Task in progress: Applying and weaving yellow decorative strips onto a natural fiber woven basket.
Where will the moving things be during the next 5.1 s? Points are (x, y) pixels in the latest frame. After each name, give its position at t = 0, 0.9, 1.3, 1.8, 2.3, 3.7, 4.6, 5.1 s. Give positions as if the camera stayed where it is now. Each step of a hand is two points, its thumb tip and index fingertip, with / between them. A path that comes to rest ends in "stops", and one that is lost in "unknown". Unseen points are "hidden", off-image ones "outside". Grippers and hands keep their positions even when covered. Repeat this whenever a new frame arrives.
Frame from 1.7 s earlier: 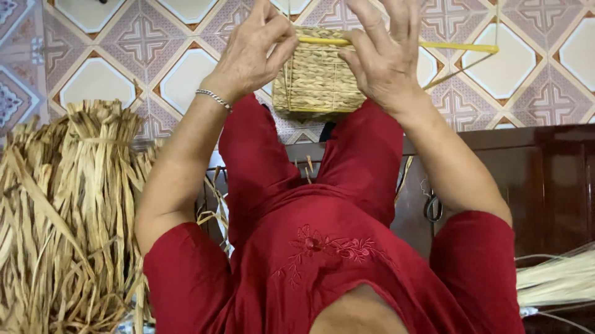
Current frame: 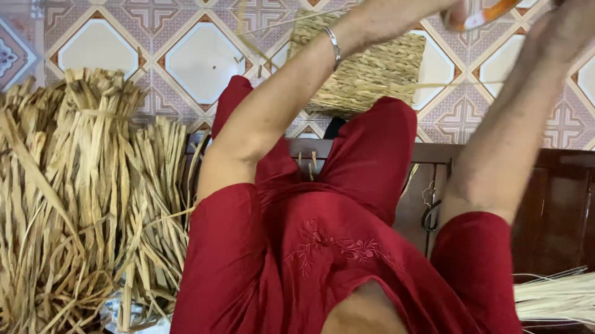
wire basket frame: (358, 42) (351, 39) (352, 47) (353, 43) (353, 45) (356, 39) (340, 28) (343, 53)
roll of yellow tape: (483, 11) (346, 61) (244, 68) (213, 77) (219, 75) hidden hidden (292, 60)
black-handled scissors: (431, 210) (431, 210) (431, 210) (431, 210) (431, 210) (431, 210) (431, 210) (493, 184)
left hand: (451, 3)/(446, 21) (351, 55)/(340, 67) (245, 55)/(243, 61) (245, 62)/(212, 62) (241, 60)/(227, 54) (299, 76)/(293, 76) (310, 62)/(304, 67) (287, 57)/(291, 24)
right hand: outside/(550, 7) (472, 48)/(482, 44) (477, 45)/(484, 47) (479, 40)/(484, 45) (482, 39)/(486, 44) unknown

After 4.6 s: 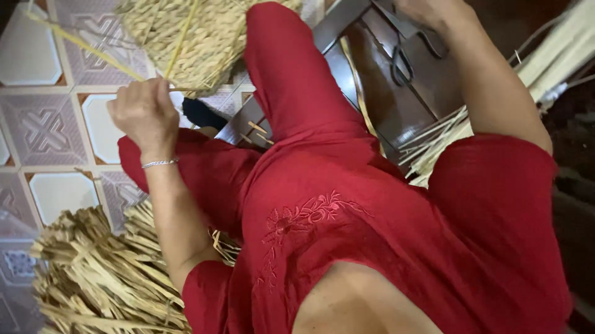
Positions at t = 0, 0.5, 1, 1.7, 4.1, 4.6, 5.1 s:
wire basket frame: (153, 32) (188, 45) (204, 44) (197, 21) (189, 56) (168, 68) (160, 41)
roll of yellow tape: hidden (155, 93) (171, 110) hidden hidden hidden hidden
black-handled scissors: (407, 42) (402, 45) (382, 71) (125, 223) (340, 112) stops
left hand: (163, 85)/(164, 93) (148, 95)/(119, 67) (170, 90)/(172, 100) (161, 99)/(160, 101) unknown
right hand: (415, 13)/(423, 12) (407, 75)/(421, 46) (398, 58)/(423, 30) (252, 129)/(239, 121) (259, 89)/(252, 30) (240, 70)/(218, 68) outside

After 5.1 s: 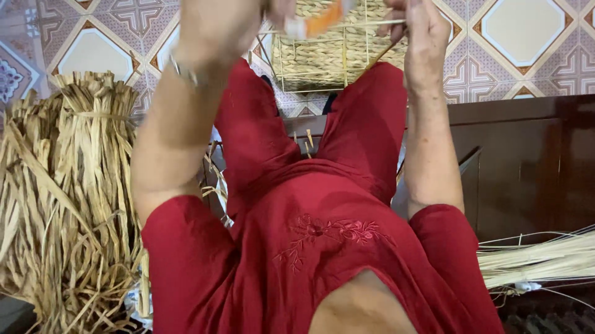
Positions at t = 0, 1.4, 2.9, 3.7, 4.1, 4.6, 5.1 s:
wire basket frame: (330, 32) (340, 17) (337, 21) (340, 27) (320, 13) outside outside
roll of yellow tape: hidden (381, 59) (234, 36) (215, 44) (264, 62) (330, 51) (397, 40)
right hand: (418, 1)/(388, 5) (423, 34)/(427, 41) (420, 17)/(436, 18) (398, 30)/(406, 32) outside outside/(404, 3) outside

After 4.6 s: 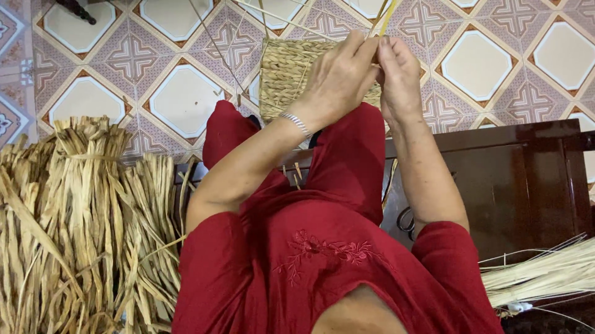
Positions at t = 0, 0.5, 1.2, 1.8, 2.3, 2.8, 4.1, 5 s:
wire basket frame: (293, 32) (296, 35) (315, 35) (322, 41) (322, 31) (324, 39) (358, 49) (356, 46)
roll of yellow tape: (314, 86) (370, 76) (340, 50) (194, 32) (201, 30) hidden hidden (263, 86)
left hand: (372, 67)/(374, 44) (358, 104)/(361, 101) (350, 54)/(337, 51) (203, 14)/(198, 25) (217, 16)/(208, 19) (234, 29)/(231, 24) (306, 63)/(294, 64) (258, 96)/(250, 94)
right hand: (385, 42)/(373, 48) (398, 29)/(394, 37) (407, 40)/(399, 51) (422, 42)/(418, 53) (426, 39)/(422, 51) (381, 50)/(386, 42) (371, 53)/(379, 43) (298, 69)/(304, 70)

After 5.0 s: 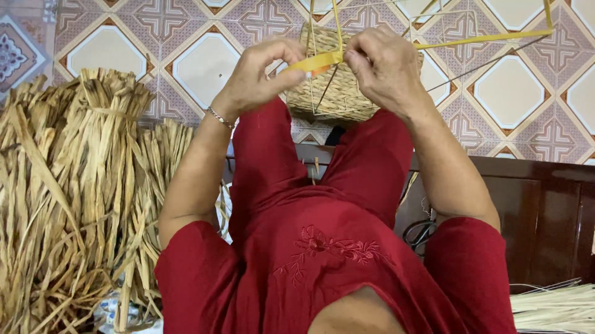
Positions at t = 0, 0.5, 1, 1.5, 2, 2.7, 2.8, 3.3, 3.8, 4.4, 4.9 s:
wire basket frame: (418, 42) (423, 34) (424, 47) (365, 58) (375, 63) (374, 63) (373, 63) (373, 64) (373, 70) (366, 66) (378, 67)
roll of yellow tape: (311, 65) (329, 91) (479, 28) (444, 87) (342, 90) (278, 83) (269, 82) (225, 77) (233, 78) (229, 81) (244, 81)
left hand: (303, 75)/(295, 71) (328, 77)/(322, 87) (441, 35)/(460, 22) (426, 86)/(428, 93) (345, 78)/(337, 90) (255, 77)/(242, 77) (255, 78)/(241, 78) (260, 74)/(265, 72) (276, 86)/(267, 81) (269, 80)/(272, 80) (272, 79)/(267, 78)
right hand: (349, 54)/(355, 57) (342, 45)/(350, 55) outside/(554, 19) (491, 77)/(490, 86) (485, 77)/(486, 75) (487, 71)/(483, 74) (486, 70)/(484, 72) (484, 75)/(497, 63) (392, 87)/(402, 87) (426, 100)/(444, 70) (344, 90)/(353, 80)

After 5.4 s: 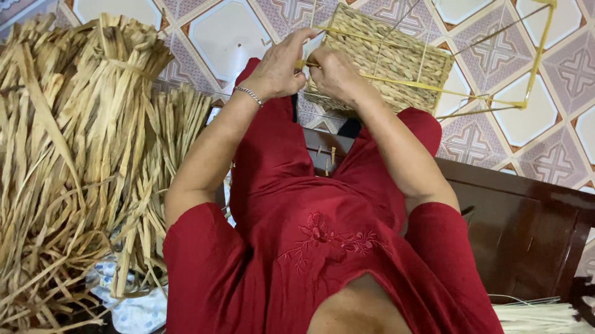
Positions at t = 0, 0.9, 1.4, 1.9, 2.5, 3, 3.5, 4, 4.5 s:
wire basket frame: (428, 60) (427, 43) (427, 33) (452, 46) (440, 45) (461, 46) (460, 50) (459, 47) (483, 46)
roll of yellow tape: (296, 65) (424, 52) (549, 39) (452, 28) outside outside outside (361, 18) (398, 42)

